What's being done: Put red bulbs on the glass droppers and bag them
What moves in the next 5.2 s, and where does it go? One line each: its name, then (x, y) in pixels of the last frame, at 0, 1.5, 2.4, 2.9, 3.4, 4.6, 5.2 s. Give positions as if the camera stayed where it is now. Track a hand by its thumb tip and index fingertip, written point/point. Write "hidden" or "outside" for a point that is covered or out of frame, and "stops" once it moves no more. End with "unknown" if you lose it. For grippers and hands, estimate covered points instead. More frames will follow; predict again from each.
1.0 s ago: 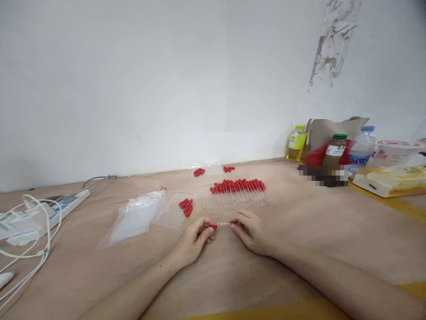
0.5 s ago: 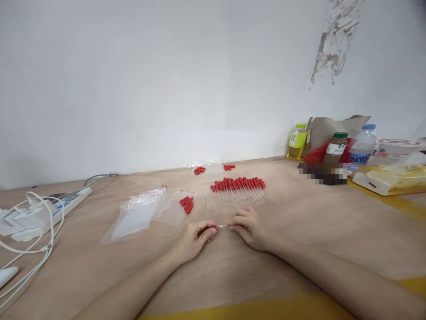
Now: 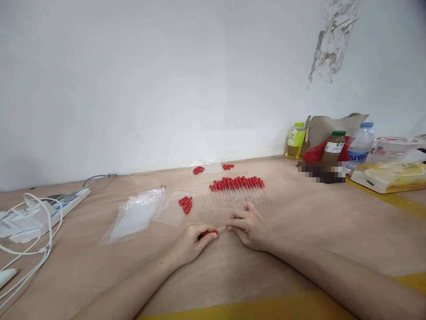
red rubber bulb: (211, 233) (213, 181) (211, 187) hidden hidden hidden hidden
glass dropper tube: (224, 228) (220, 195) hidden hidden hidden hidden hidden
red rubber bulb: hidden hidden hidden (186, 208) (207, 225) (215, 232) (213, 239)
glass dropper tube: hidden hidden hidden hidden (239, 198) (226, 229) (227, 236)
left hand: (216, 234)/(219, 236) (212, 235)/(217, 221) (211, 235)/(217, 221) (190, 209)/(187, 209) (205, 224)/(210, 218) (217, 232)/(220, 237) (220, 240)/(221, 243)
right hand: (231, 226)/(225, 228) (216, 191)/(218, 195) (211, 193)/(215, 193) (211, 199)/(211, 200) (243, 203)/(236, 199) (232, 228)/(228, 230) (232, 235)/(235, 242)

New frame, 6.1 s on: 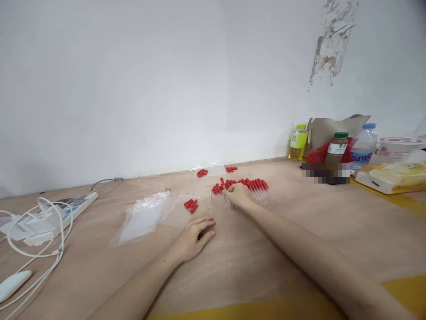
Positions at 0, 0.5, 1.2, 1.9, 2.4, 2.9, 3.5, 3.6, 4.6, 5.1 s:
red rubber bulb: (194, 209) (194, 209) (198, 213) (217, 223) (218, 222) (219, 235) (221, 234) (218, 226) (209, 194) hidden
glass dropper tube: hidden hidden hidden (232, 219) (229, 225) (231, 230) (230, 233) (228, 229) (216, 204) hidden
left hand: (213, 232)/(218, 224) (213, 232)/(217, 224) (198, 212)/(197, 213) (218, 223)/(219, 225) (220, 224)/(224, 228) (224, 235)/(227, 240) (222, 236)/(228, 234) (217, 229)/(223, 222) (217, 239)/(224, 228) (194, 205)/(193, 201)
right hand: (226, 191)/(228, 198) (219, 192)/(223, 197) (213, 197)/(216, 198) (240, 224)/(237, 226) (237, 230)/(232, 230) (239, 228)/(233, 231) (234, 231)/(235, 241) (234, 231)/(234, 240) (216, 199)/(220, 203) (207, 200)/(210, 199)

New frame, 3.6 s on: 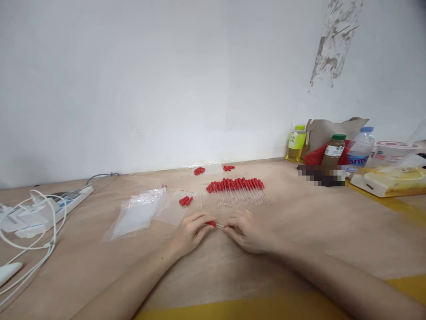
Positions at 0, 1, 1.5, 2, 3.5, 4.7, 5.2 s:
red rubber bulb: (211, 223) (204, 192) hidden hidden hidden hidden hidden
glass dropper tube: (222, 227) (211, 201) hidden hidden hidden hidden hidden
red rubber bulb: hidden (189, 201) (189, 201) (193, 199) (217, 224) (232, 187) hidden
glass dropper tube: hidden hidden hidden (202, 201) (227, 223) (237, 208) hidden
left hand: (211, 226)/(216, 219) (210, 235)/(217, 226) (189, 202)/(189, 198) (194, 196)/(193, 200) (218, 224)/(222, 229) (213, 227)/(219, 221) (213, 226)/(219, 221)
right hand: (228, 229)/(227, 237) (211, 196)/(215, 201) (202, 197)/(206, 196) (202, 189)/(203, 193) (233, 223)/(227, 227) (231, 200)/(234, 206) (212, 191)/(217, 191)

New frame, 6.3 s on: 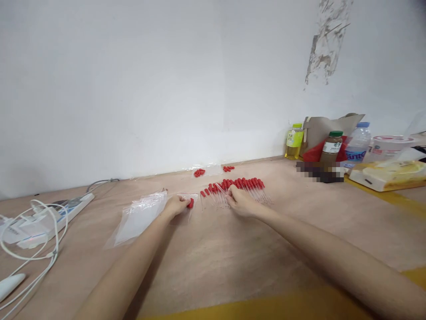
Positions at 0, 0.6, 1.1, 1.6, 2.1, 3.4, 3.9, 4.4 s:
red rubber bulb: (188, 204) (212, 220) (214, 224) (214, 236) (214, 239) (209, 189) hidden hidden
glass dropper tube: (224, 191) (226, 220) (226, 223) (227, 232) (227, 236) hidden hidden hidden
red rubber bulb: hidden (190, 204) (190, 204) (190, 204) (190, 204) (190, 204) (191, 202) (192, 195)
left hand: (191, 201)/(186, 206) (212, 222)/(217, 222) (217, 227)/(219, 229) (221, 237)/(225, 240) (222, 241)/(224, 242) (190, 215)/(188, 208) (192, 202)/(188, 202) (193, 198)/(193, 194)
right hand: (226, 196)/(225, 197) (235, 221)/(235, 226) (233, 227)/(234, 231) (234, 229)/(231, 231) (232, 235)/(238, 244) (208, 194)/(210, 191) (202, 201)/(204, 200) (212, 198)/(214, 196)

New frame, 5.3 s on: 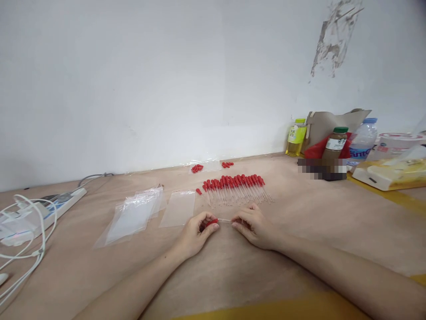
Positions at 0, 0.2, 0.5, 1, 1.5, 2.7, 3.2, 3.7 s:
clear zip bag: (178, 209) (178, 209) (178, 209) (178, 209) (178, 209) (178, 209) (180, 219) (222, 250)
red rubber bulb: (213, 221) (214, 223) (216, 231) (213, 235) (208, 220) (200, 189) (198, 192) (198, 192)
glass dropper tube: (226, 220) (227, 223) (228, 228) (227, 230) (224, 220) (206, 200) stops
left hand: (218, 225)/(217, 225) (219, 226)/(220, 227) (220, 232)/(226, 233) (222, 235)/(224, 236) (216, 225)/(216, 219) (202, 183)/(197, 182) (186, 235)/(186, 214) (209, 263)/(228, 251)
right hand: (237, 224)/(234, 225) (236, 225)/(235, 229) (236, 225)/(231, 226) (234, 227)/(236, 234) (234, 222)/(227, 225) (240, 226)/(236, 227) stops

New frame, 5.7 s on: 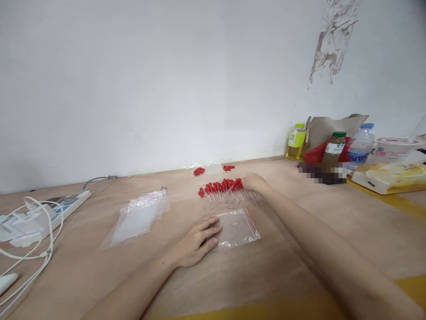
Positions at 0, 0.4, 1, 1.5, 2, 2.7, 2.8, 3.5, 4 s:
glass dropper with red bulb: hidden (234, 205) (239, 198) (267, 209) (255, 224) (245, 227) (246, 225) (235, 228) (235, 229)

